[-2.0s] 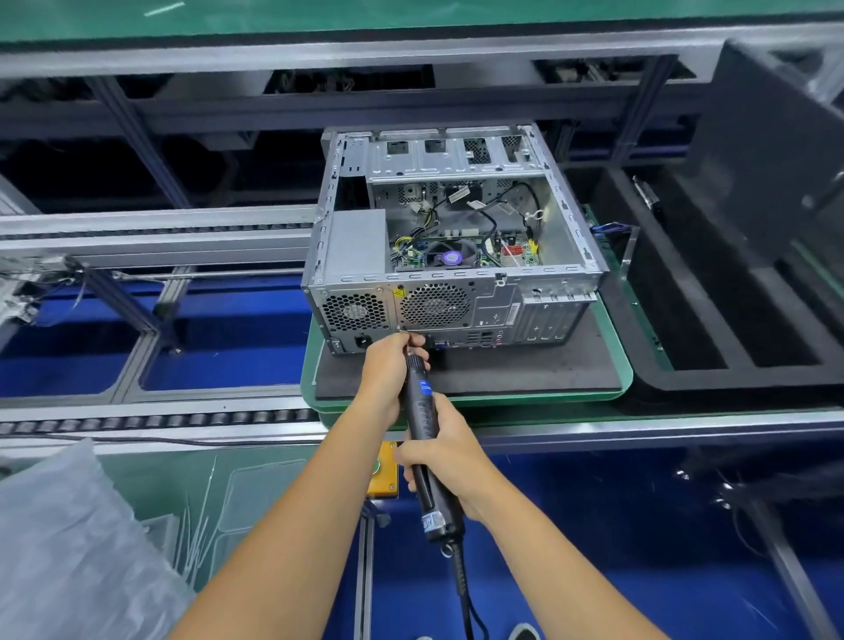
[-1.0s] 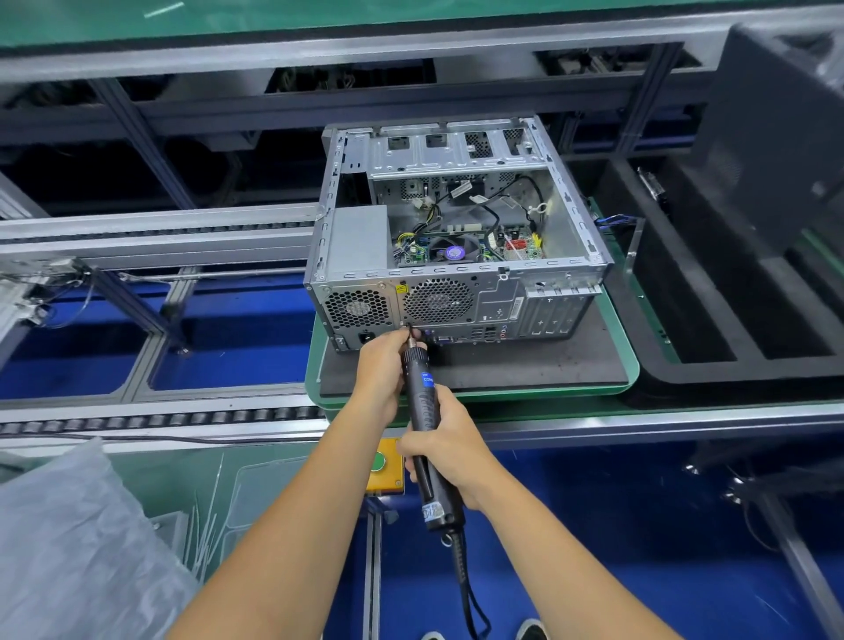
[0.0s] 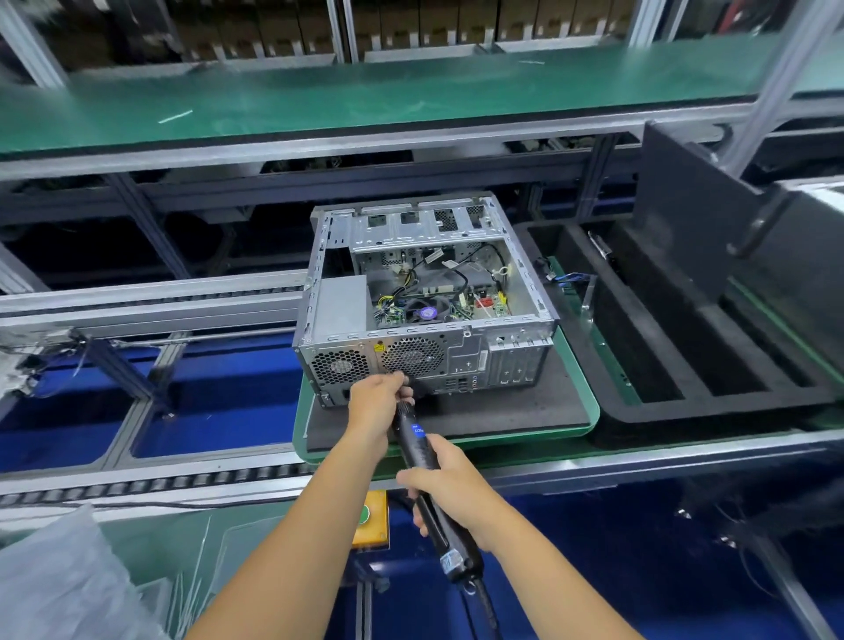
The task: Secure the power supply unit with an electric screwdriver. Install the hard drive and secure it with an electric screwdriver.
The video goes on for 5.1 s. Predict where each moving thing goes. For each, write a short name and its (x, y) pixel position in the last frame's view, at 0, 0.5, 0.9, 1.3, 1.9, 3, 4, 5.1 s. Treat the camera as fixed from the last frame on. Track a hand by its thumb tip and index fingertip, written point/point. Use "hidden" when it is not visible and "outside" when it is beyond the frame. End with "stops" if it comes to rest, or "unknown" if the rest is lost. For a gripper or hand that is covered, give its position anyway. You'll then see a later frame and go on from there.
black corded electric screwdriver: (434, 491) (626, 467) (696, 386) (659, 341) (639, 312) (681, 230) (505, 254) (519, 244)
hard drive with green circuit board: (600, 247) (600, 247) (600, 247) (600, 247) (608, 251) (611, 182) (458, 263) (473, 281)
left hand: (399, 376)/(406, 383) (574, 356)/(598, 381) (633, 309)/(647, 326) (608, 296)/(619, 293) (615, 234)/(593, 245) (605, 166)/(591, 179) (465, 288)/(459, 279) (469, 281)/(472, 282)
right hand: (397, 475)/(402, 451) (599, 460)/(588, 435) (666, 372)/(664, 357) (640, 334)/(638, 320) (626, 305)/(624, 299) (658, 228)/(669, 217) (478, 244)/(492, 235) (494, 236)/(505, 229)

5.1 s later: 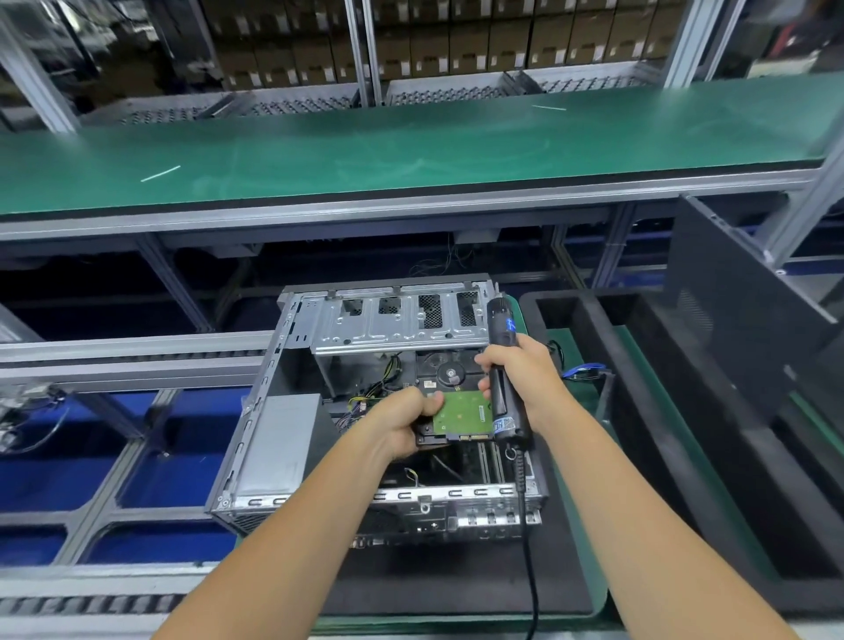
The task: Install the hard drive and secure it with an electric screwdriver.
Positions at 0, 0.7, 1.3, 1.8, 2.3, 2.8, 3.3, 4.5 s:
black corded electric screwdriver: (506, 375) (513, 377) (511, 375) (507, 376) (507, 376) (507, 376) (507, 377) (717, 464)
hard drive with green circuit board: (455, 397) (456, 384) (460, 378) (460, 355) (457, 352) (454, 351) (455, 349) hidden
left hand: (446, 406)/(450, 408) (442, 380)/(451, 386) (439, 366)/(450, 372) (453, 370)/(443, 361) (450, 351)/(438, 353) (448, 361)/(419, 355) (462, 367)/(457, 371) (652, 425)/(655, 434)
right hand: (476, 361)/(490, 353) (484, 363)/(497, 356) (483, 365)/(496, 356) (479, 366)/(491, 353) (479, 364)/(491, 354) (478, 365)/(492, 354) (478, 364)/(492, 355) (688, 452)/(684, 436)

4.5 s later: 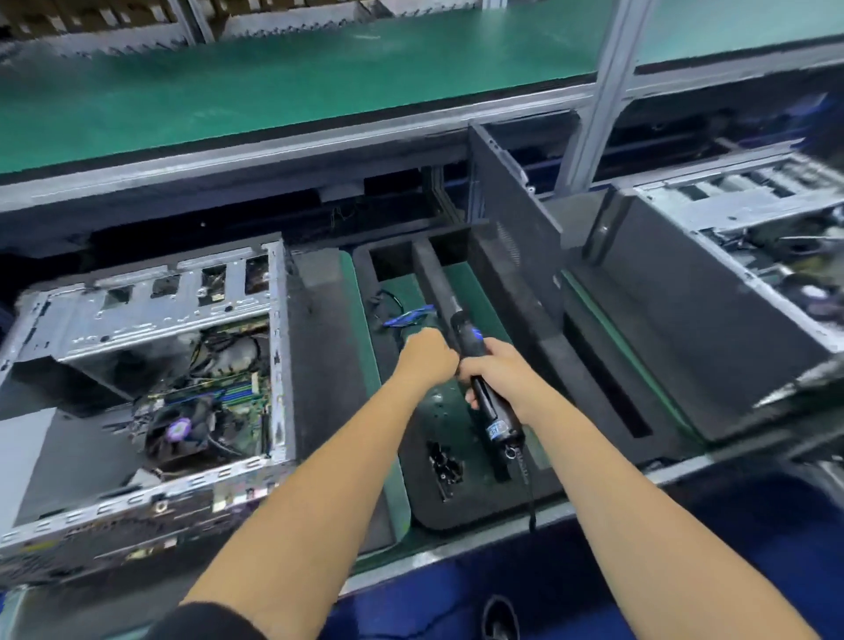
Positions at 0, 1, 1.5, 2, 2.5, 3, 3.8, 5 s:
black corded electric screwdriver: (487, 383) (501, 410) (514, 396) (513, 392) (479, 323) (400, 180) (161, 166) (189, 160)
hard drive with green circuit board: hidden hidden hidden hidden hidden hidden (194, 295) (226, 295)
small clear plastic bag: (442, 393) (431, 344) (443, 370) (439, 374) (429, 364) (429, 364) hidden hidden
small metal screw: hidden hidden (457, 326) (450, 324) (383, 278) (292, 216) (159, 290) (168, 267)
left hand: (442, 358)/(441, 366) (448, 378)/(461, 376) (454, 323)/(456, 318) (450, 319)/(453, 320) (423, 256)/(426, 254) (287, 213)/(292, 212) (189, 300)/(177, 303) (227, 330)/(240, 320)
right hand: (460, 378)/(462, 363) (477, 408)/(478, 395) (488, 397)/(490, 383) (486, 393)/(489, 379) (481, 312)/(452, 286) (356, 142)/(356, 178) (100, 127)/(141, 154) (138, 132)/(164, 147)

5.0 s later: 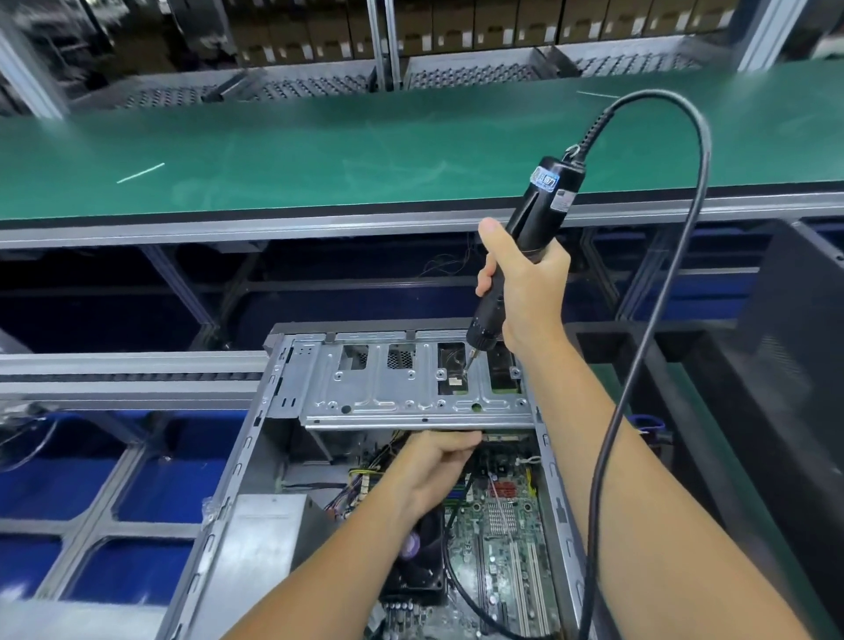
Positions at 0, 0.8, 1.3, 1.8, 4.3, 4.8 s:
black corded electric screwdriver: (525, 257) (467, 261) (454, 259) (442, 265) (835, 479) outside
small metal screw: (464, 371) (431, 368) (432, 368) (430, 368) hidden hidden
right hand: (483, 222)/(497, 237) (422, 240)/(440, 258) (410, 248)/(431, 268) (399, 263)/(422, 279) (810, 445)/(790, 494) outside

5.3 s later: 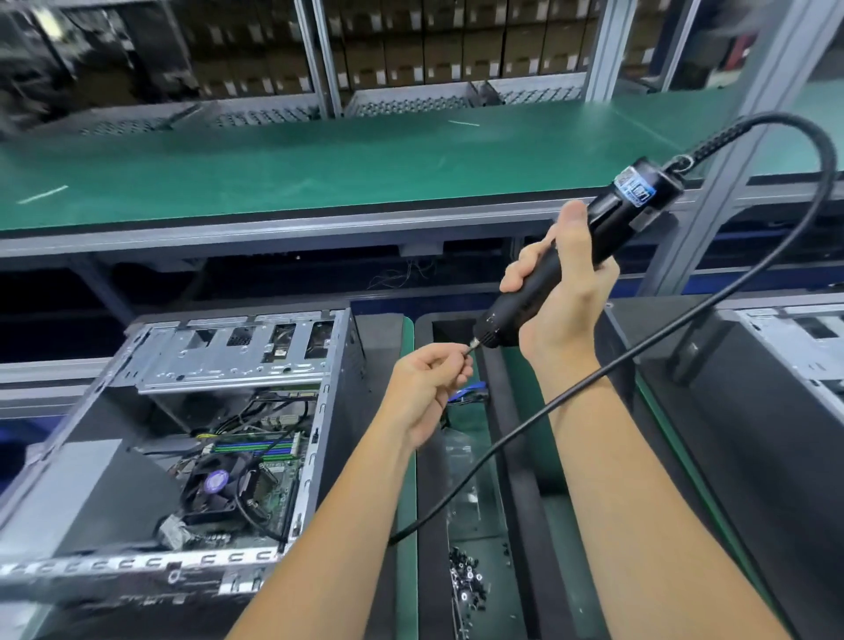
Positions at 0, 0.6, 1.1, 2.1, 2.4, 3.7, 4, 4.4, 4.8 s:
black corded electric screwdriver: (574, 257) (406, 214) (265, 218) (291, 244) (288, 245) (239, 236) (226, 248) stops
small metal screw: (467, 351) (325, 319) (208, 323) (271, 329) (272, 329) hidden hidden hidden hidden
left hand: (460, 357)/(471, 351) (340, 326)/(348, 316) (260, 408)/(251, 406) (290, 377)/(300, 375) (289, 377)/(297, 375) stops
right hand: (560, 203)/(546, 242) (376, 151)/(381, 192) (233, 169)/(244, 201) (259, 224)/(277, 249) (257, 227)/(270, 249) (206, 218)/(220, 239) (193, 234)/(206, 256) stops

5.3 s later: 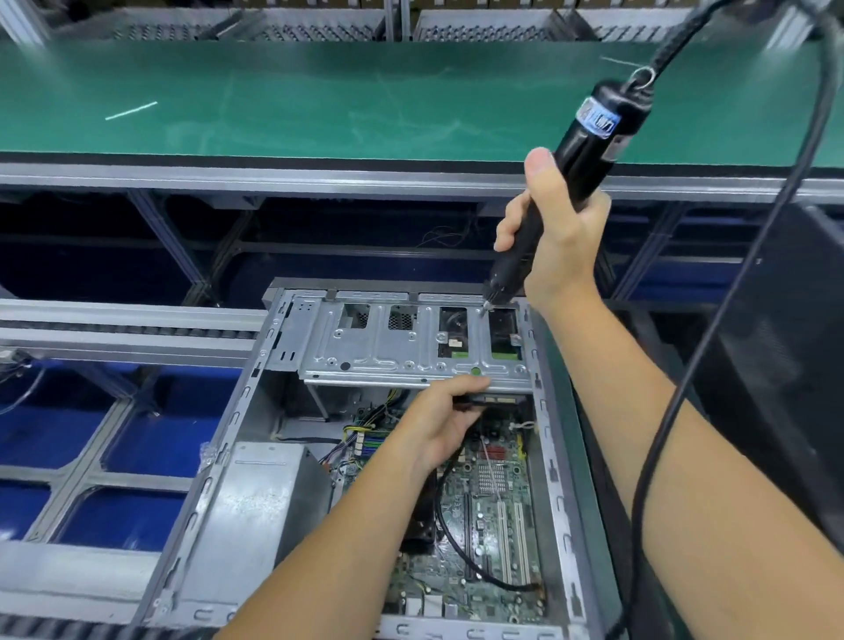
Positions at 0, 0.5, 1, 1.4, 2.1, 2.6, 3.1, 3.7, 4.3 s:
black corded electric screwdriver: (564, 195) outside outside (836, 482) (836, 479) outside (707, 197) (516, 229) (471, 249)
small metal screw: hidden hidden hidden hidden hidden (729, 402) (532, 340) (445, 362) (438, 371)
left hand: (496, 385)/(496, 381) (636, 368)/(613, 389) (676, 542)/(665, 546) (652, 569)/(653, 573) (683, 566)/(700, 585) (718, 390)/(742, 390) (513, 343)/(519, 329) (444, 367)/(444, 360) (445, 413)/(440, 391)
right hand: (520, 153)/(525, 190) outside outside/(843, 478) (798, 448)/(806, 482) (810, 443)/(793, 478) outside (699, 109)/(661, 185) (473, 173)/(481, 220) (428, 213)/(446, 251)

